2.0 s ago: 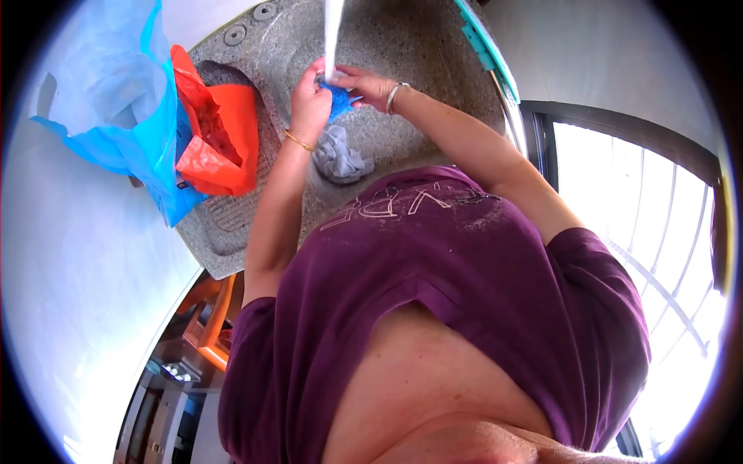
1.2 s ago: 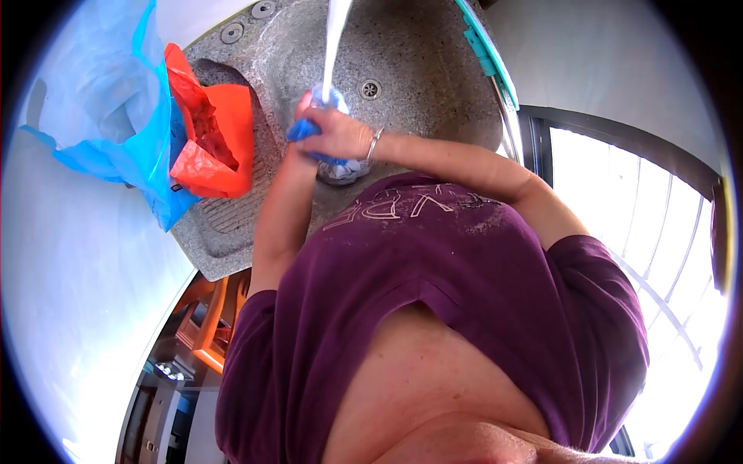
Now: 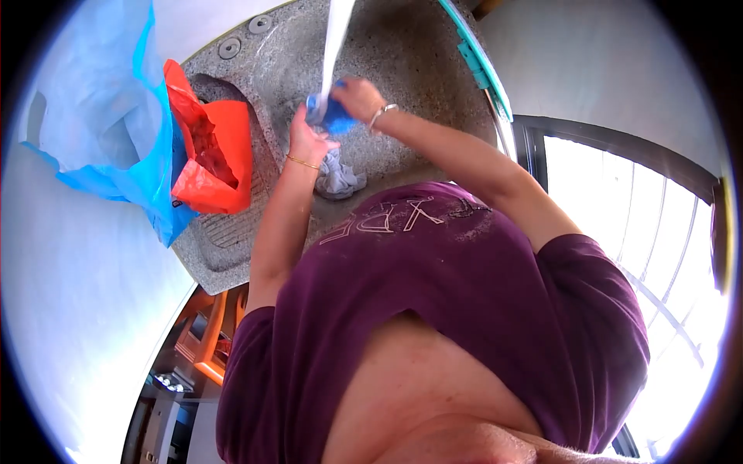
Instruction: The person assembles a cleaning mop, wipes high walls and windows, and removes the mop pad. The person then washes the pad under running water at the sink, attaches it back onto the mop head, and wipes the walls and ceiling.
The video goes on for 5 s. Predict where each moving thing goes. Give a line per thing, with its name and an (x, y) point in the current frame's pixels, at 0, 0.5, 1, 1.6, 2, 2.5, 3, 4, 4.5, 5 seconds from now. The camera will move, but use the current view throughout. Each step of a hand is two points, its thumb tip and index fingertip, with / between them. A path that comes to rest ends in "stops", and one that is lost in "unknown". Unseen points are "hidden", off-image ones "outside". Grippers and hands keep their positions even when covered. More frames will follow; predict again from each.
blue fluffy mop pad: (333, 114) (357, 117) (342, 137) (349, 114) (334, 124) (336, 103) (332, 118) (346, 116) (381, 99) (360, 112)
left hand: (305, 103)/(323, 102) (327, 98)/(346, 91) (321, 98)/(341, 97) (316, 109)/(326, 101) (322, 111)/(337, 116) (334, 99)/(323, 98) (304, 92)/(311, 92) (314, 77)/(347, 73) (407, 142)/(417, 142) (315, 91)/(363, 88)
right hand: (328, 95)/(335, 94) (348, 83)/(358, 82) (302, 146)/(310, 134) (355, 85)/(364, 75) (325, 154)/(321, 145) unknown

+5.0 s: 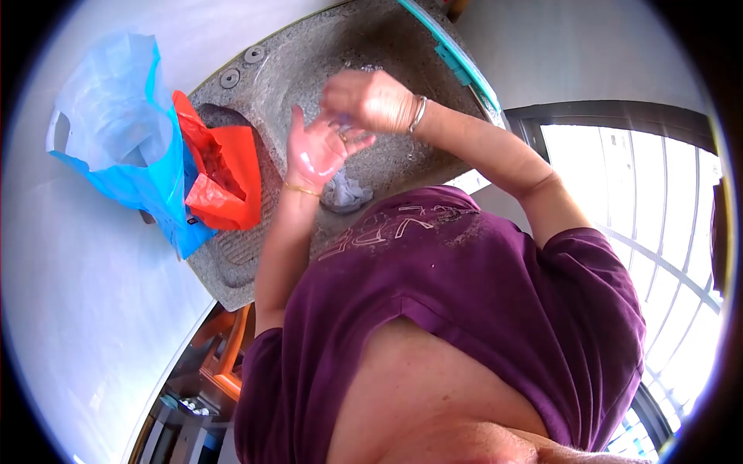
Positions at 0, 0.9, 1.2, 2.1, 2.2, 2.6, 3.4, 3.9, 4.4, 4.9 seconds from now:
blue fluffy mop pad: (345, 118) (377, 113) (374, 143) (360, 107) (365, 114) (379, 153) (424, 132) (390, 143) (392, 138) (432, 158)
left hand: (304, 106)/(347, 98) (411, 157)/(409, 152) (410, 165)/(406, 159) (325, 107)/(321, 90) (330, 104)/(331, 87) (355, 118)/(356, 91) (293, 174)/(360, 155) (303, 191)/(308, 161) (270, 152)/(271, 138) (322, 147)/(330, 131)
right hand: (337, 122)/(335, 107) (340, 122)/(342, 127) (346, 153)/(350, 153) (421, 72)/(395, 56) (420, 71)/(393, 65) (416, 133)/(397, 124) (534, 80)/(514, 72) (482, 121)/(470, 102) (501, 93)/(509, 86) (520, 132)/(515, 127)

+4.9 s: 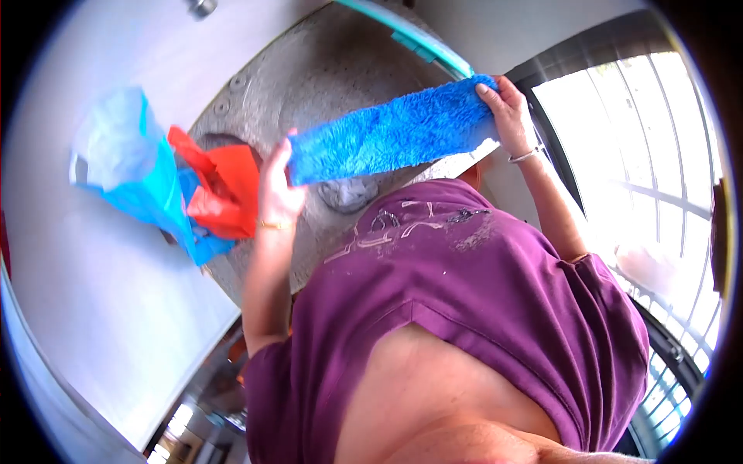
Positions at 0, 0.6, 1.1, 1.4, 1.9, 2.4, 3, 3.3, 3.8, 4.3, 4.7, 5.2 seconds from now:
blue fluffy mop pad: (392, 133) (426, 47) (420, 23) (410, 24) (405, 33) (400, 38) (402, 32) (400, 32) (398, 34) (394, 33) (390, 41) (393, 36)
teal flat mop with metal handle: (447, 60) (447, 60) (447, 60) (447, 60) (447, 60) (447, 60) (457, 50) (458, 54) (452, 57) (443, 50) (447, 62) (418, 31)
left hand: (288, 146)/(296, 132) (331, 6)/outside outside outside outside outside outside outside outside outside/(331, 2) (329, 4)/(324, 2) (320, 5)/(320, 0)
right hand: (479, 85)/(477, 84) (520, 66)/(513, 64) (496, 43)/(492, 43) (481, 43)/(477, 45) (472, 54)/(468, 54) (468, 56)/(467, 62) (464, 74)/(462, 63) (465, 68)/(460, 63) (464, 76)/(460, 72) (435, 68)/(430, 59) (431, 71)/(423, 67) (404, 57)/(411, 30)

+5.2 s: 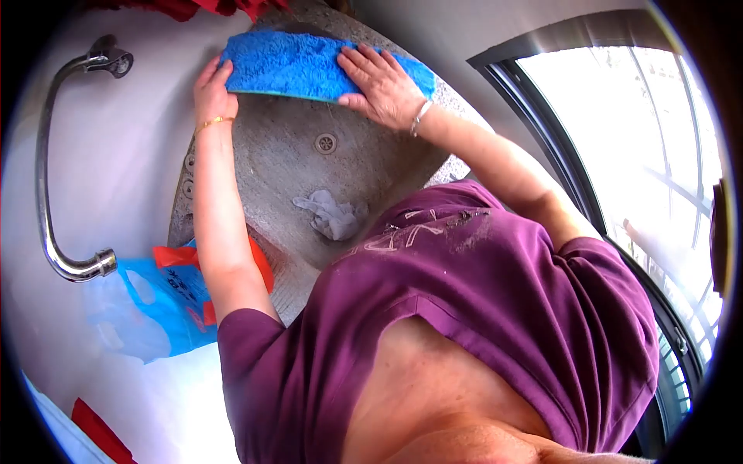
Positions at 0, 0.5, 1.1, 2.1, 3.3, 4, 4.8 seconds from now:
blue fluffy mop pad: (323, 68) (326, 89) (330, 101) (346, 272) hidden hidden hidden
teal flat mop with metal handle: (337, 102) (432, 135) (459, 164) (493, 310) hidden hidden hidden
left hand: (227, 61)/(225, 51) (217, 91)/(219, 80) (191, 66)/(205, 69) (311, 235)/(342, 214) unknown
right hand: (342, 102)/(341, 57) (435, 147)/(431, 109) (468, 172)/(465, 157) (539, 308)/(541, 295) (559, 310)/(592, 300) (650, 408)/(665, 402) unknown

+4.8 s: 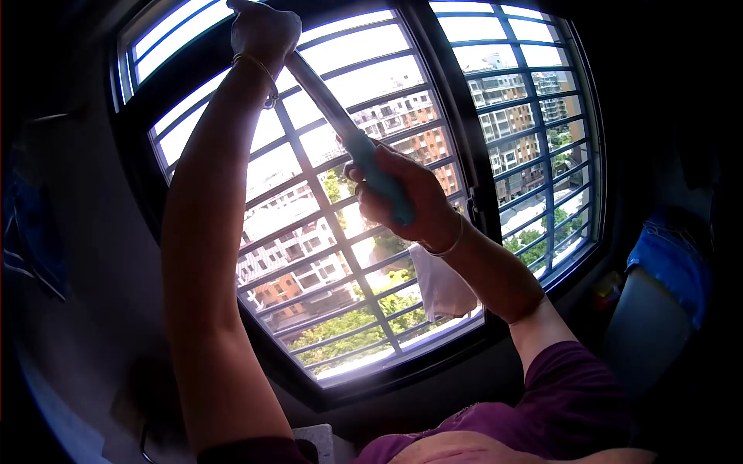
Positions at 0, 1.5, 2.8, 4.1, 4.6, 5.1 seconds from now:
teal flat mop with metal handle: (319, 93) (574, 32) (644, 43) hidden hidden hidden
left hand: (280, 26)/(253, 17) outside (627, 12)/outside unknown
right hand: (383, 148)/(353, 151) (619, 77)/(598, 72) (673, 88)/(666, 94) unknown

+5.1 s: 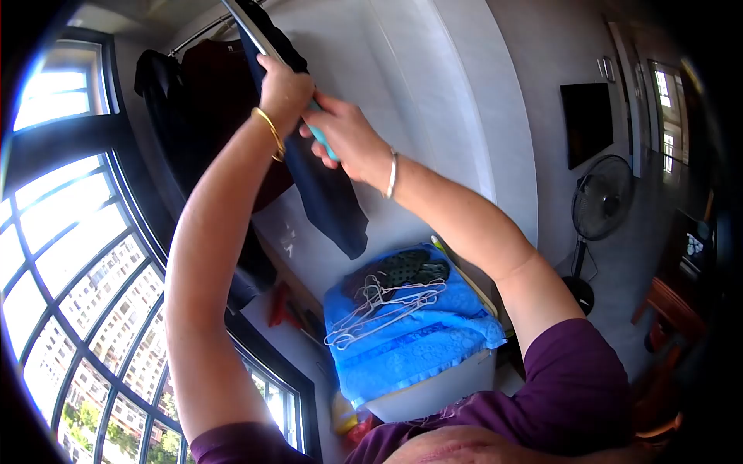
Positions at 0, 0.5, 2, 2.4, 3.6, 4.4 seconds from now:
teal flat mop with metal handle: (261, 44) (264, 36) (471, 38) (466, 41) hidden hidden
left hand: (291, 94)/(284, 80) (311, 73)/(281, 62) (459, 20)/(456, 19) (434, 9)/(446, 22) unknown
right hand: (303, 111)/(298, 97) (327, 105)/(319, 99) (511, 69)/(500, 64) (490, 69)/(489, 53) unknown

